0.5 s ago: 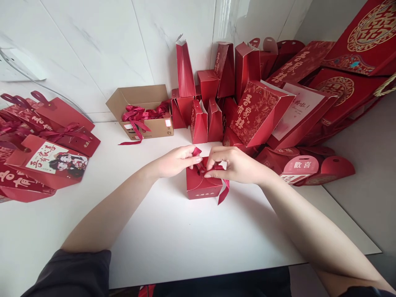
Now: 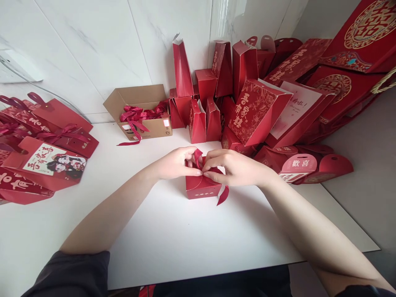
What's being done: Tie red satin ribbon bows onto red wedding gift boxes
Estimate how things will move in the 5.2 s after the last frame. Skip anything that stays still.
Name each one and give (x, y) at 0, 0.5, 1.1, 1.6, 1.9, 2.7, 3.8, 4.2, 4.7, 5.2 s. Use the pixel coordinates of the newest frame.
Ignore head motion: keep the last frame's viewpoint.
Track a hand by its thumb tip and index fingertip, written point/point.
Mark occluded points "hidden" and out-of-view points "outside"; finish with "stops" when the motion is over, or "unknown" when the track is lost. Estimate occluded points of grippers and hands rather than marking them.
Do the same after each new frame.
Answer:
left hand: (203, 173)/(203, 165) (200, 171)/(201, 169) (200, 162)/(199, 168) (204, 162)/(203, 164) (204, 163)/(204, 164) (203, 163)/(203, 162) (203, 163)/(203, 163) (204, 165)/(203, 163) (204, 164)/(202, 164) (198, 165)/(196, 166)
right hand: (209, 175)/(207, 179) (209, 165)/(204, 166) (210, 163)/(207, 165) (215, 164)/(211, 164) (217, 161)/(212, 162) (213, 163)/(214, 163) (217, 153)/(218, 146) (227, 148)/(227, 147) (217, 166)/(208, 166) (209, 160)/(206, 166)

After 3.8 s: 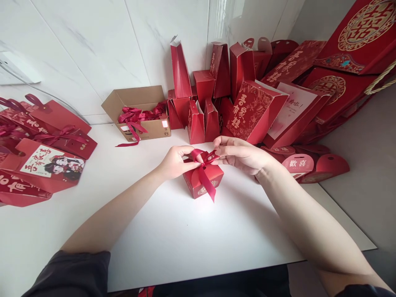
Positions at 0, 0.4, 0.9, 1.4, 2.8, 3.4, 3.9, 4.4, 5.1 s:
small red gift box: (203, 177) (203, 176) (201, 178) (199, 178) (202, 168) stops
red satin ribbon: (204, 163) (206, 160) (205, 163) (196, 159) (201, 164) stops
left hand: (201, 164)/(201, 164) (202, 166)/(201, 164) (202, 165)/(200, 165) (196, 166)/(194, 167) (152, 155)/(169, 177) (171, 167)/(168, 179) (175, 170)/(165, 182) (173, 168)/(168, 179) (180, 167)/(180, 163)
right hand: (215, 154)/(216, 147) (225, 149)/(225, 148) (215, 167)/(206, 166) (207, 161)/(204, 167) (222, 165)/(210, 158) (216, 168)/(215, 167) (217, 163)/(222, 170) (220, 164)/(227, 174) (216, 166)/(215, 167)

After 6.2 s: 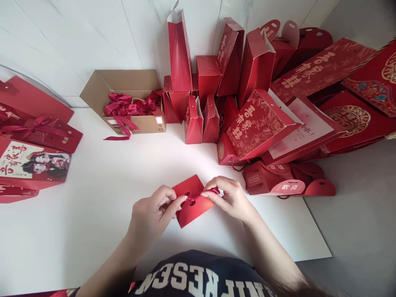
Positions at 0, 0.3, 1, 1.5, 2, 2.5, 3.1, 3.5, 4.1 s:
small red gift box: (192, 200) (186, 202) (194, 201) (193, 211) (194, 211) (196, 204) (197, 206) (198, 208) (188, 195)
red satin ribbon: (192, 199) (189, 201) (192, 199) (194, 208) (195, 209) (196, 201) (195, 202) (196, 202) (187, 187)
left hand: (180, 200)/(174, 206) (179, 202)/(172, 206) (187, 211)/(178, 215) (180, 205)/(170, 205) (179, 203)/(166, 218) (176, 200)/(161, 211) (179, 198)/(170, 211) (180, 198)/(172, 208) (172, 181)/(165, 191)
right hand: (204, 196)/(205, 195) (204, 199)/(206, 201) (212, 183)/(206, 184) (222, 196)/(213, 187) (215, 204)/(224, 215) (216, 199)/(218, 204) (213, 198)/(225, 205) (211, 199)/(208, 203) (204, 187)/(208, 195)

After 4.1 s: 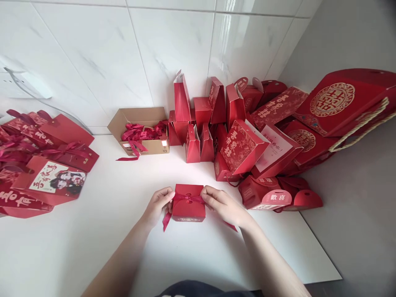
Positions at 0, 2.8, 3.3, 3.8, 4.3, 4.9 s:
red satin ribbon: (189, 198) (189, 198) (190, 198) (189, 196) (188, 201) (187, 189)
left hand: (176, 193)/(169, 204) (178, 201)/(173, 207) (179, 200)/(171, 207) (174, 195)/(169, 208) (180, 200)/(170, 211) (176, 191)/(168, 202)

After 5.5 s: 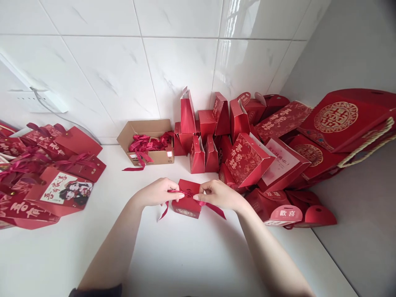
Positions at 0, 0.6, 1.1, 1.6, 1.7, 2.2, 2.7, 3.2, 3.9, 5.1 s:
red satin ribbon: (189, 195) (188, 193) (189, 193) (189, 193) (190, 194) (190, 188) (190, 188) (192, 187) (188, 191) (193, 192)
left hand: (185, 195)/(173, 202) (184, 193)/(174, 201) (183, 193)/(172, 203) (171, 204)/(172, 209) (176, 198)/(176, 205) (186, 180)/(189, 187) (187, 185)/(187, 192) (190, 189)/(190, 191) (193, 196)/(193, 195) (194, 192)/(192, 199)
right hand: (194, 196)/(205, 203) (197, 190)/(206, 195) (200, 189)/(211, 194) (201, 189)/(212, 194) (201, 189)/(211, 194) (202, 186)/(210, 194) (201, 185)/(208, 193) (199, 188)/(193, 187) (195, 190)/(185, 192) (196, 188)/(195, 192)

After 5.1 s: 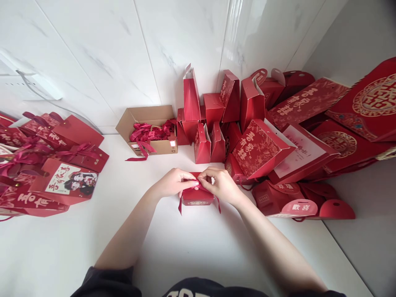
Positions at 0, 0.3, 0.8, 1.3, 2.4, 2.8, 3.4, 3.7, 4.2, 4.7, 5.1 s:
left hand: (198, 184)/(197, 190) (198, 184)/(197, 191) (197, 180)/(197, 188) (185, 178)/(179, 181) (185, 190)/(179, 194) (185, 191)/(184, 196) (195, 180)/(196, 186) (196, 180)/(195, 185) (197, 182)/(200, 186) (197, 179)/(197, 183) (197, 186)/(198, 186)
right hand: (200, 180)/(200, 184) (201, 181)/(198, 185) (207, 181)/(206, 184) (213, 180)/(219, 185) (207, 178)/(219, 185) (207, 179)/(215, 185) (205, 181)/(218, 187) (207, 178)/(219, 186) (207, 173)/(212, 184) (207, 171)/(213, 184) (205, 181)/(196, 181)

